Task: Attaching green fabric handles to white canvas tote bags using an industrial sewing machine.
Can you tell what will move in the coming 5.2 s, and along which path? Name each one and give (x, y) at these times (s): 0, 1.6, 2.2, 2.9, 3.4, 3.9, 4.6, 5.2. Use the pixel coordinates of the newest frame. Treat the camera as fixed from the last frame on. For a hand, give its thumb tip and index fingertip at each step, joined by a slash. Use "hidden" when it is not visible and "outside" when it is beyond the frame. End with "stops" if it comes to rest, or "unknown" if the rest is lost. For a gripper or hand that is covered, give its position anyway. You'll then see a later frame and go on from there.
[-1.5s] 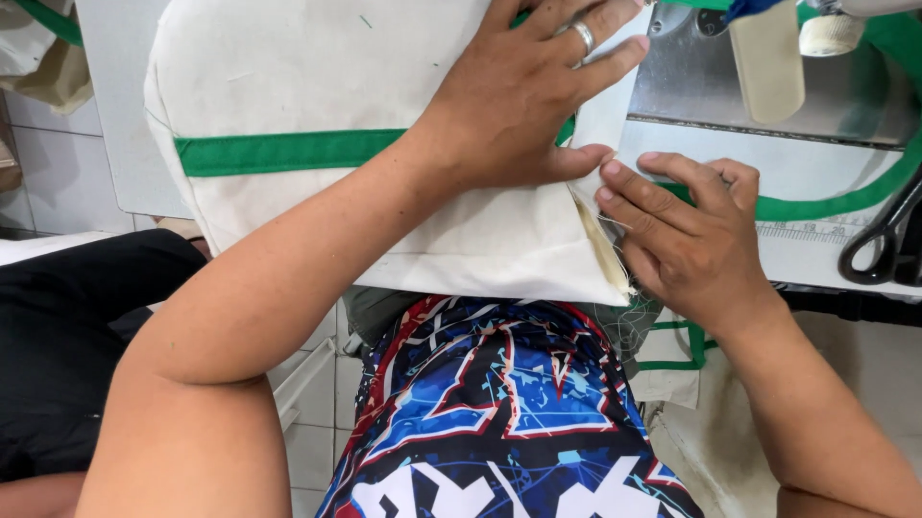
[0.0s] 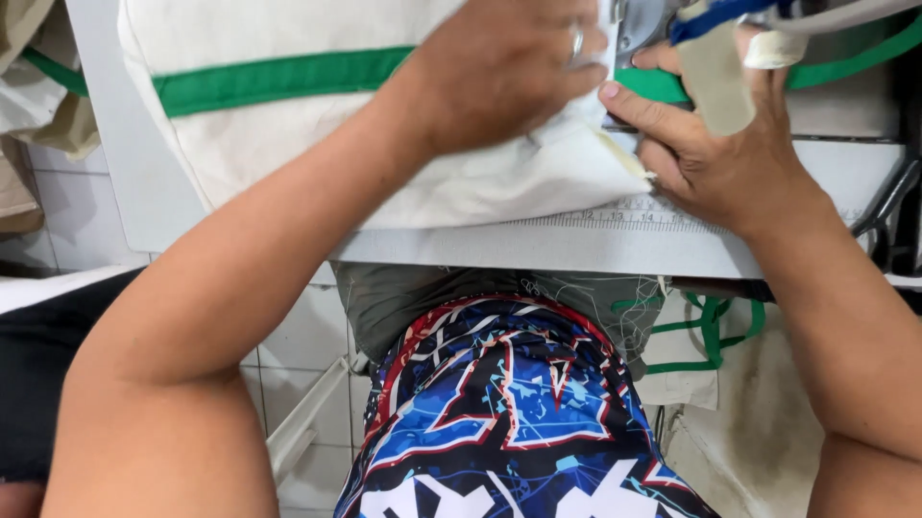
white canvas tote bag with green handles: (360, 86) (404, 78) (383, 11) outside (449, 112) (427, 93) (410, 193) (405, 180)
right hand: (662, 113)/(604, 96) (654, 74)/(618, 40) (714, 109)/(673, 75) (540, 275)/(519, 251) (575, 307)/(561, 270) (531, 310)/(520, 289) (553, 331)/(551, 323) (519, 383)/(521, 383)

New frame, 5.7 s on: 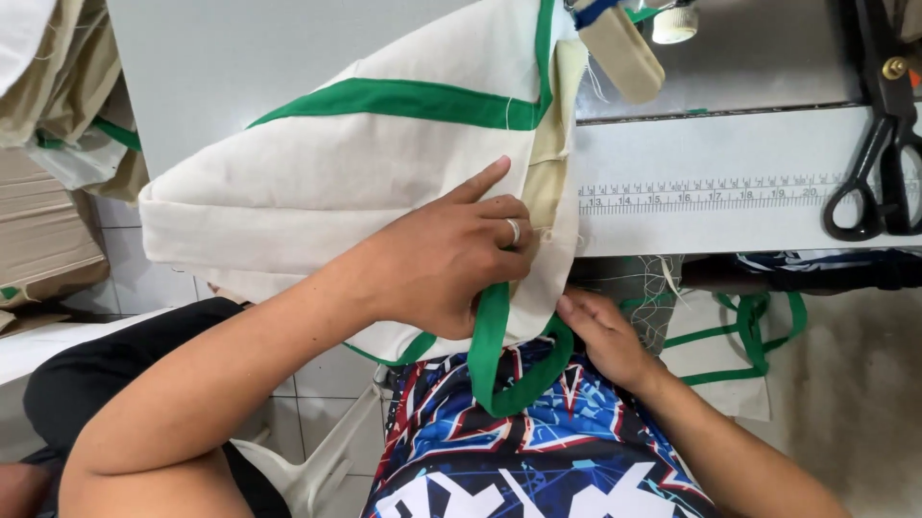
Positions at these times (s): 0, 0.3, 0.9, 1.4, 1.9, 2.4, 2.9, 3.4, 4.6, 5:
white canvas tote bag with green handles: (389, 180) (387, 182) (361, 169) (369, 168) (365, 165) (363, 166) (363, 168) (364, 153) (361, 169) (363, 166)
left hand: (473, 299)/(504, 282) (476, 295)/(508, 281) (561, 209)/(505, 167) (516, 180)/(533, 136) (536, 161)/(530, 171) (525, 181)/(550, 160) (555, 175)/(570, 75) (560, 164)/(559, 42) (533, 201)/(518, 195) (537, 210)/(526, 190)
right hand: (565, 300)/(535, 292) (547, 297)/(536, 304) (550, 318)/(570, 339) (550, 299)/(558, 314) (547, 287)/(545, 290) (551, 271)/(570, 306) (547, 275)/(571, 308) (556, 270)/(567, 303) (577, 274)/(571, 269) (581, 298)/(557, 295)

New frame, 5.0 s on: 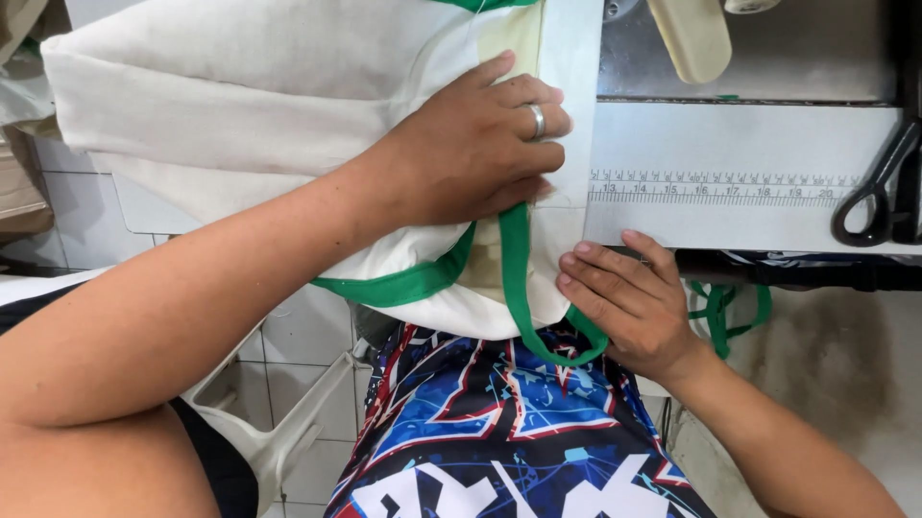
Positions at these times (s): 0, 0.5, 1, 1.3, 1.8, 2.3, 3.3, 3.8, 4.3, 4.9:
white canvas tote bag with green handles: (353, 122) (345, 114) (352, 103) (357, 90) (370, 92) (361, 66) (354, 64) (382, 49) (420, 38) (370, 121)
left hand: (545, 188)/(536, 165) (559, 182)/(584, 82) (551, 142)/(574, 44) (549, 127)/(561, 56) unknown
right hand: (585, 287)/(559, 282) (567, 284)/(555, 284) (557, 260)/(555, 247) (572, 241)/(560, 237) (576, 228)/(563, 223) (553, 214)/(555, 195) (577, 194)/(585, 203) (593, 139)/(595, 150) (614, 130)/(593, 115) (603, 242)/(573, 232)

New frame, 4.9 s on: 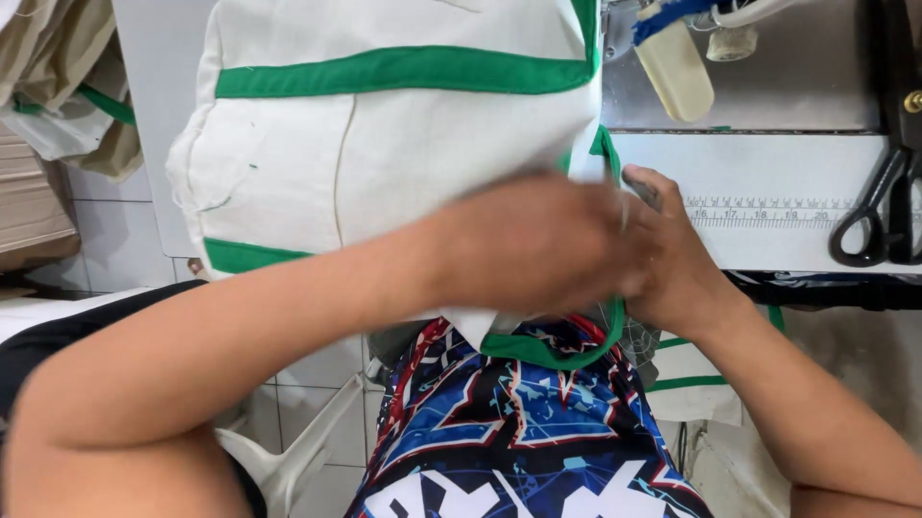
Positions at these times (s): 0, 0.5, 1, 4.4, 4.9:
white canvas tote bag with green handles: (396, 151) (389, 161) (388, 153) (380, 139) (297, 156)
left hand: (649, 279)/(626, 282) (560, 215)/(589, 119) (570, 202)/(585, 100) (574, 146)/(581, 20) (478, 193)/(479, 80)
right hand: (612, 260)/(584, 251) (709, 236)/(671, 141) (598, 204)/(598, 146) unknown

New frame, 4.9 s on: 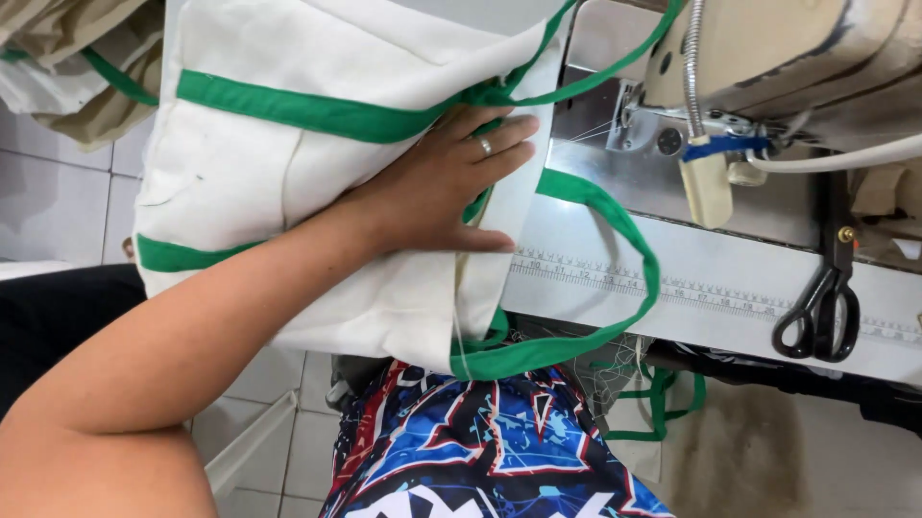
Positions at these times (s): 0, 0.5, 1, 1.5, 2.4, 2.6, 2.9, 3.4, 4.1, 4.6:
white canvas tote bag with green handles: (346, 180) (317, 202) (320, 209) (314, 198) (324, 181) (321, 180) (381, 229) (415, 274) (378, 190) (354, 188)
left hand: (507, 248)/(531, 152) (485, 221)/(496, 195) (483, 226)/(498, 204) (473, 225)/(486, 208) (479, 194)/(504, 138) (442, 132)/(488, 106) (433, 154)/(456, 79) (486, 195)/(510, 148) (510, 131)/(580, 127) (492, 280)/(504, 191)

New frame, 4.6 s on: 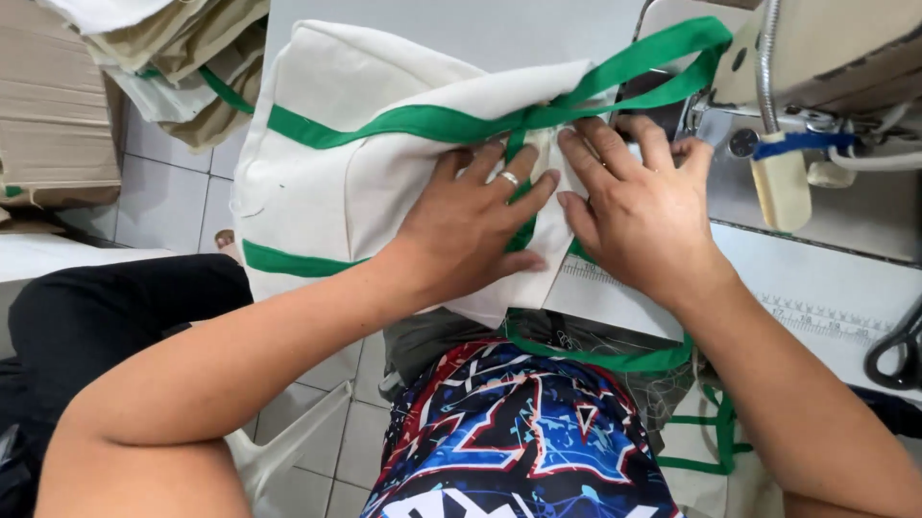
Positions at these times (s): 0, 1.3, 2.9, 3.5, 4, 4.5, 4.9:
white canvas tote bag with green handles: (411, 173) (391, 99) (379, 108) (379, 108) (372, 109) (393, 110) (388, 109)
left hand: (539, 265)/(553, 174) (303, 214)/(306, 202) (265, 399)/(282, 395) (344, 383)/(335, 377) (320, 219)/(304, 204) (332, 280)/(291, 306) (426, 238)/(451, 197)
right hand: (563, 189)/(565, 133) (511, 135)/(501, 75) (638, 287)/(663, 216) unknown

